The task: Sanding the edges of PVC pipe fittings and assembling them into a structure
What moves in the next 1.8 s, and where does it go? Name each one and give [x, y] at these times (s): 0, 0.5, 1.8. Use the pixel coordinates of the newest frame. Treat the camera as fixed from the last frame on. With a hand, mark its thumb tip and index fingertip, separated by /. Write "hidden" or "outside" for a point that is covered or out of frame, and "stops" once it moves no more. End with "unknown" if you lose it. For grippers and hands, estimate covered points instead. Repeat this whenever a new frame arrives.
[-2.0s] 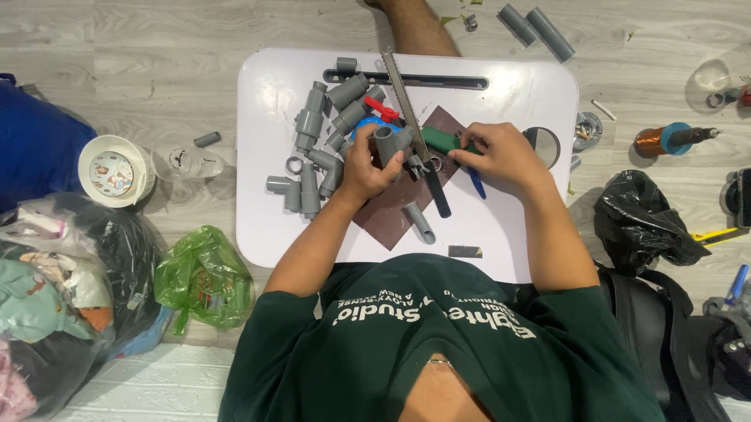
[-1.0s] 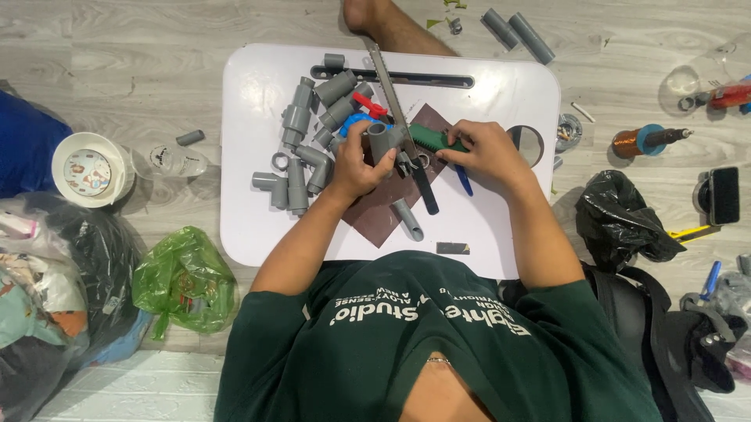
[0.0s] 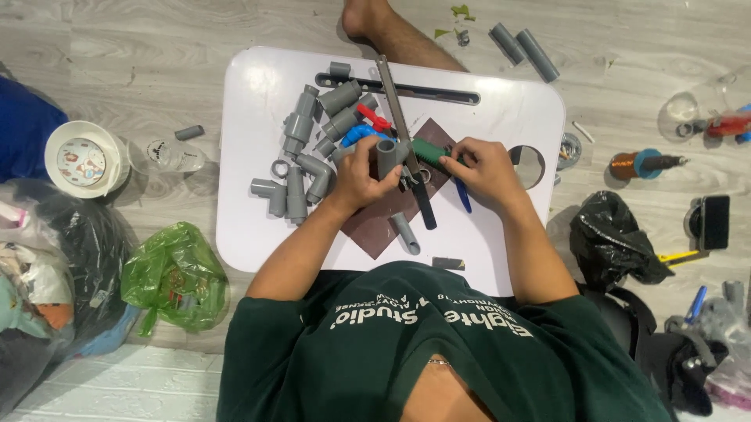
gray PVC tee fitting: [391, 156] [384, 143] [387, 139]
left hand: [403, 168]/[384, 141] [392, 153]/[375, 132] [393, 147]/[379, 120]

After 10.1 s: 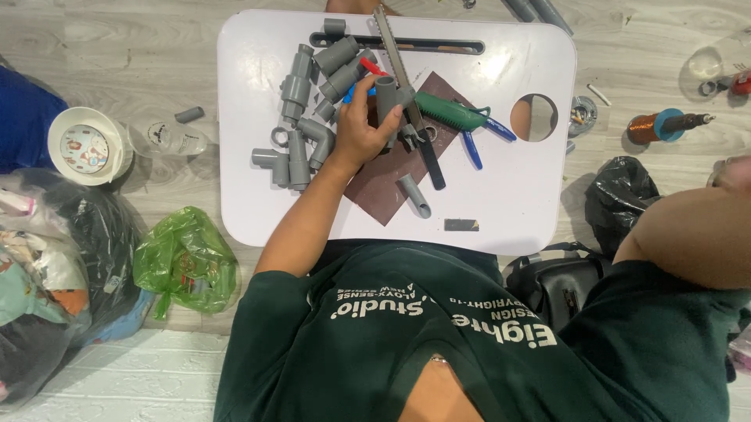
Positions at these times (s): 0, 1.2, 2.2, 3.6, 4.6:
gray PVC tee fitting: [391, 98] [389, 100] [390, 105] [390, 111] [350, 120]
left hand: [399, 109]/[383, 79] [398, 112]/[382, 82] [400, 117]/[383, 88] [401, 124]/[385, 96] [396, 141]/[399, 107]
right hand: [735, 148]/[739, 27] [561, 146]/[579, 139] [565, 163]/[584, 154] [447, 116]/[456, 102] [611, 153]/[618, 132]

